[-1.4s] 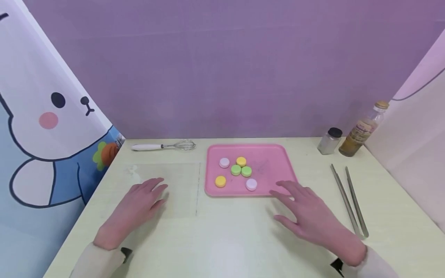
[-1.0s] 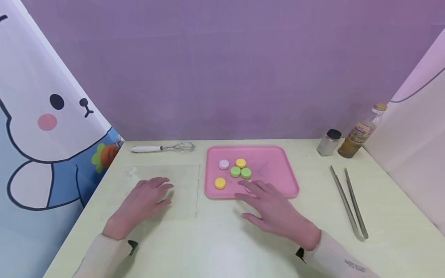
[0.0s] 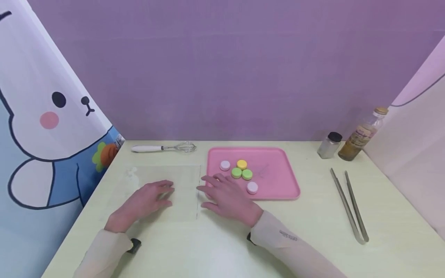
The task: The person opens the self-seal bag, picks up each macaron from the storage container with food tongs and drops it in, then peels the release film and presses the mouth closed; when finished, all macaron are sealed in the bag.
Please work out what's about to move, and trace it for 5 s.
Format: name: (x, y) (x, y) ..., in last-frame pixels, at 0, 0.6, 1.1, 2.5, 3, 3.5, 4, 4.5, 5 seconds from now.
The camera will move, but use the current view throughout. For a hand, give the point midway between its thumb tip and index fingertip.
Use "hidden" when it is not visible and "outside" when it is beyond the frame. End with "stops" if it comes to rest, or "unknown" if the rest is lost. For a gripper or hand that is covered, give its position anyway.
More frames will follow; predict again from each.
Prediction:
left hand: (171, 197) (170, 197) (170, 198) (168, 192) (163, 185) (164, 185) (164, 188) (162, 186) (160, 184)

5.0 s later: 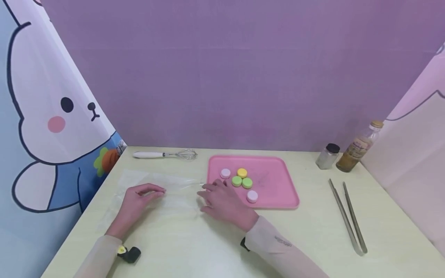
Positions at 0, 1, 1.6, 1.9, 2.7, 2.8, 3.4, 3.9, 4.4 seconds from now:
right hand: (198, 202) (275, 194) (330, 215) (349, 225) (361, 229) (361, 228) (352, 220) (353, 221) (358, 224)

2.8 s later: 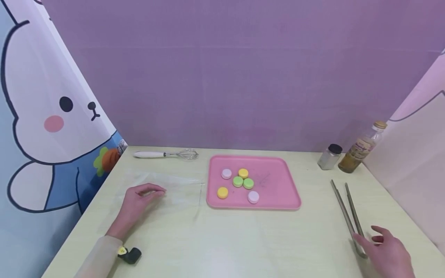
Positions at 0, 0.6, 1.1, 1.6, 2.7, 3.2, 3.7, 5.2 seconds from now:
metal food tongs: (350, 219) (349, 218) (350, 216) (354, 217) (327, 215) (305, 220) (292, 218) (278, 214)
right hand: (364, 230) (354, 222) (355, 222) (360, 226) (335, 225) (312, 231) (299, 228) (287, 224)

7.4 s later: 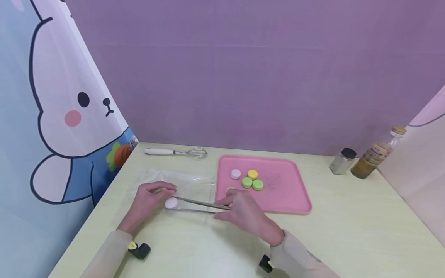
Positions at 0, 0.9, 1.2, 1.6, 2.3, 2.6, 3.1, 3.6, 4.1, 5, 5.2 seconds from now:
metal food tongs: (202, 206) (198, 210) (197, 211) (202, 211) (231, 209) (244, 210) (262, 213) (265, 209) (262, 208) (261, 207) (258, 208)
right hand: (213, 212) (206, 214) (206, 214) (212, 215) (240, 215) (253, 217) (270, 221) (274, 218) (270, 217) (269, 217) (265, 217)

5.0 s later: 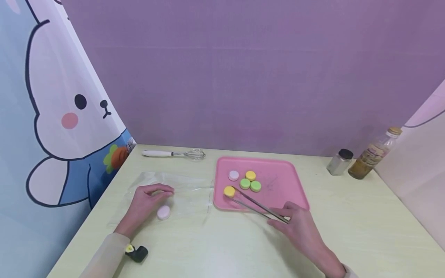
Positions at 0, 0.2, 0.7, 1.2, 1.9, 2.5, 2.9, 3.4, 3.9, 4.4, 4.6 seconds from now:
metal food tongs: (259, 208) (255, 209) (231, 210) (213, 207) (202, 206) (201, 206) (207, 207) (234, 209) (256, 211) (272, 208) (273, 207)
yellow macaron: (229, 192) (224, 192) (199, 197) (181, 198) (172, 199) stops
right hand: (267, 218) (263, 219) (240, 219) (222, 214) (210, 211) (208, 212) (215, 214) (242, 216) (263, 220) (277, 217) (280, 215)

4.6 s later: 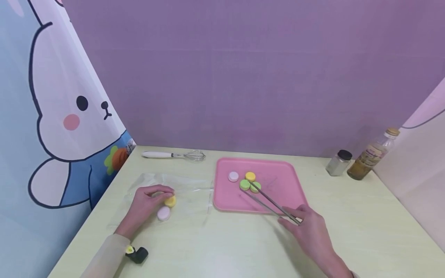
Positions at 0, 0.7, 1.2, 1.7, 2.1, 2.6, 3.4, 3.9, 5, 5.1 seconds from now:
metal food tongs: (273, 207) (270, 203) (269, 201) (268, 202) (263, 203) (247, 207) (215, 206) (208, 202) (209, 205) (211, 204)
green macaron: (245, 185) (244, 184) (245, 184) (243, 184) (235, 185) (217, 190) (189, 194) (183, 191) stops
right hand: (279, 215) (277, 211) (276, 208) (275, 209) (269, 212) (254, 217) (222, 214) (213, 210) (215, 211) (217, 212)

